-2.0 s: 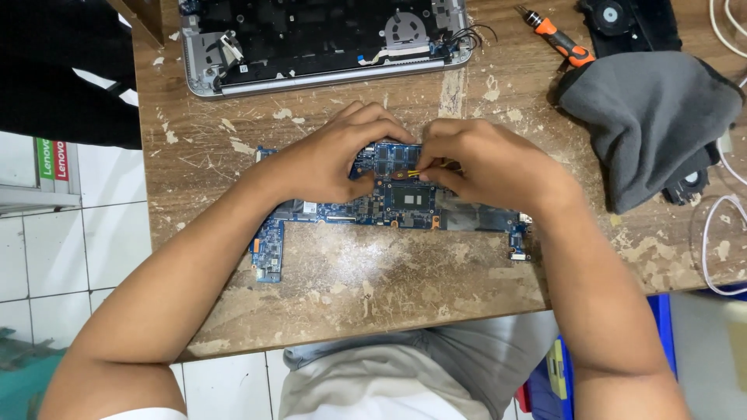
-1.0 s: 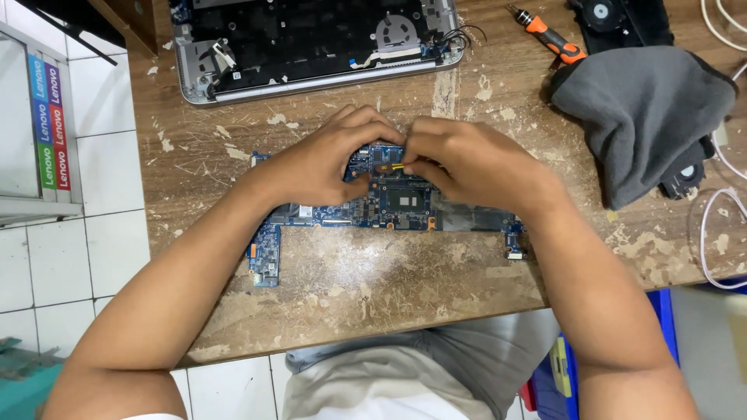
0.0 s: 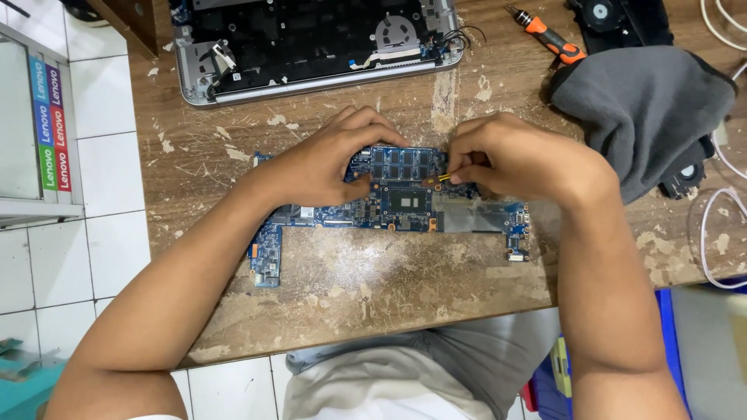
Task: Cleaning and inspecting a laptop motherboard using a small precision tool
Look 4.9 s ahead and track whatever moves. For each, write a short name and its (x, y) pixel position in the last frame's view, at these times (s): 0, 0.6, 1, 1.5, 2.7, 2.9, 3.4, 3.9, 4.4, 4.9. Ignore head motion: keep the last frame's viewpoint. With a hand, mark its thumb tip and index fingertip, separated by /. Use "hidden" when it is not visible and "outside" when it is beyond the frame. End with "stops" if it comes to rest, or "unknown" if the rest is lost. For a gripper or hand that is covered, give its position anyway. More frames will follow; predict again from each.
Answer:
yellow toothbrush: (486, 163) (448, 153) (445, 158) (446, 153) (440, 159) (443, 151) (437, 159) (436, 162) (433, 164) (435, 170)
left hand: (361, 182)/(403, 147) (358, 181)/(400, 146) (358, 183)/(401, 148) (359, 182)/(401, 148) (363, 183)/(399, 147) (362, 180)/(397, 145) (363, 182)/(393, 154) (362, 184)/(391, 158) (356, 187)/(395, 149) (357, 189)/(396, 151)
right hand: (465, 174)/(455, 179) (413, 168)/(410, 169) (414, 169)/(412, 176) (411, 164)/(414, 168) (412, 172)/(416, 176) (406, 157)/(414, 165) (402, 166)/(411, 174) (394, 166)/(404, 175) (395, 169)/(402, 178) (404, 184)/(404, 188)

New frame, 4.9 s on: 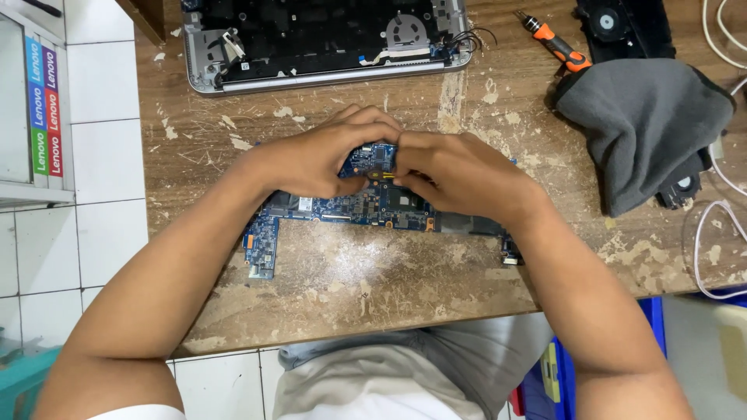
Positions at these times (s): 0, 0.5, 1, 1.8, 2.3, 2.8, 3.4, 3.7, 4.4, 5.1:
yellow toothbrush: (441, 169) (484, 170) (494, 158) (475, 146) (445, 142) (442, 153) (450, 146) (451, 163) (468, 168) (480, 168)
left hand: (362, 185)/(403, 149) (365, 184)/(411, 146) (388, 189)/(411, 140) (393, 199)/(412, 138) (390, 201)/(403, 133) (392, 198)/(398, 140) (392, 199)/(404, 143) (392, 196)/(408, 141) stops
right hand: (409, 182)/(409, 185) (460, 177)/(457, 181) (465, 165)/(468, 173) (439, 150)/(445, 152) (400, 146)/(404, 146) (403, 157)/(404, 159) (415, 149)/(418, 148) (421, 172)/(415, 172) (435, 173)/(431, 175) (448, 173)/(442, 176)

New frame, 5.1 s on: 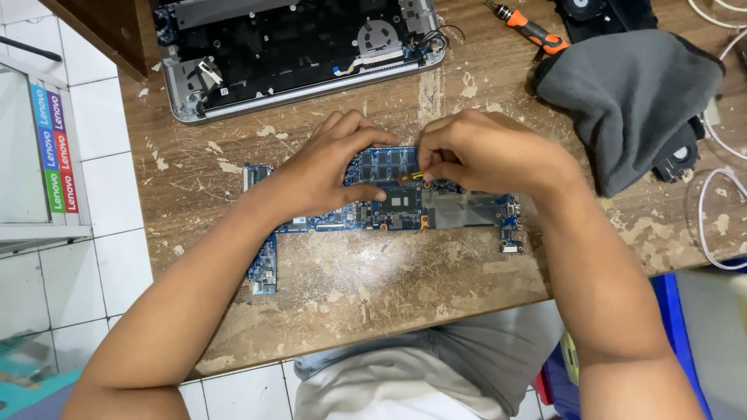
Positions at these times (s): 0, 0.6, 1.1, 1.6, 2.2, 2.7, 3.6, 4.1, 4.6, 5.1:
yellow toothbrush: (465, 163) (461, 162) (467, 150) (473, 150) (453, 163) (429, 161) (423, 158) (427, 160) (412, 128) (403, 118)
left hand: (381, 200)/(393, 146) (380, 200)/(392, 146) (381, 198)/(393, 147) (381, 203)/(398, 147) (383, 198)/(394, 146) (380, 199)/(390, 147) (378, 201)/(386, 145) (379, 203)/(385, 150) (378, 206)/(376, 122) (379, 206)/(371, 117)
right hand: (433, 172)/(428, 176) (433, 171)/(426, 175) (436, 152)/(437, 161) (442, 158)/(446, 160) (419, 173)/(423, 177) (392, 174)/(390, 177) (382, 169)/(383, 170) (384, 168)/(385, 171) (375, 148)/(379, 151) (377, 148)/(369, 151)

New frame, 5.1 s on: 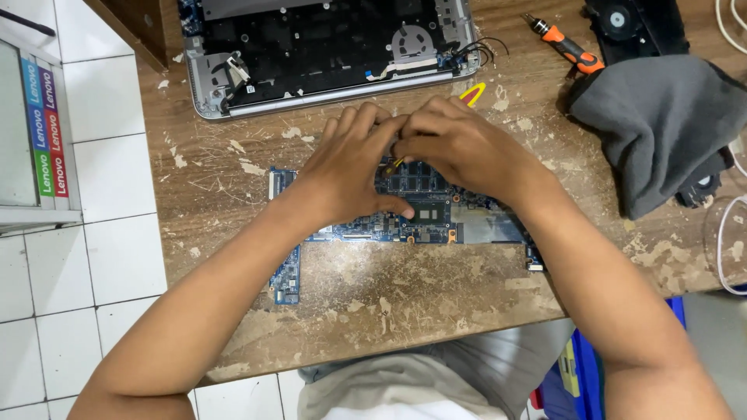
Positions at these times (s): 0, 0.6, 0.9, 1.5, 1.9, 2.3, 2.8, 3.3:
yellow toothbrush: (437, 128) (437, 132) (443, 126) (487, 133) (489, 139) (509, 144) (505, 150) (495, 157)
left hand: (405, 216)/(403, 124) (403, 215)/(401, 129) (405, 213)/(404, 123) (408, 213)/(409, 117) (406, 213)/(412, 116) (403, 212)/(416, 136) (414, 215)/(417, 163) (407, 217)/(417, 162)
right hand: (407, 157)/(399, 159) (412, 161)/(397, 164) (419, 155)/(401, 155) (442, 150)/(435, 150) (448, 153)/(436, 152) (475, 161)/(453, 156) (474, 173)/(450, 170) (457, 181)/(448, 177)

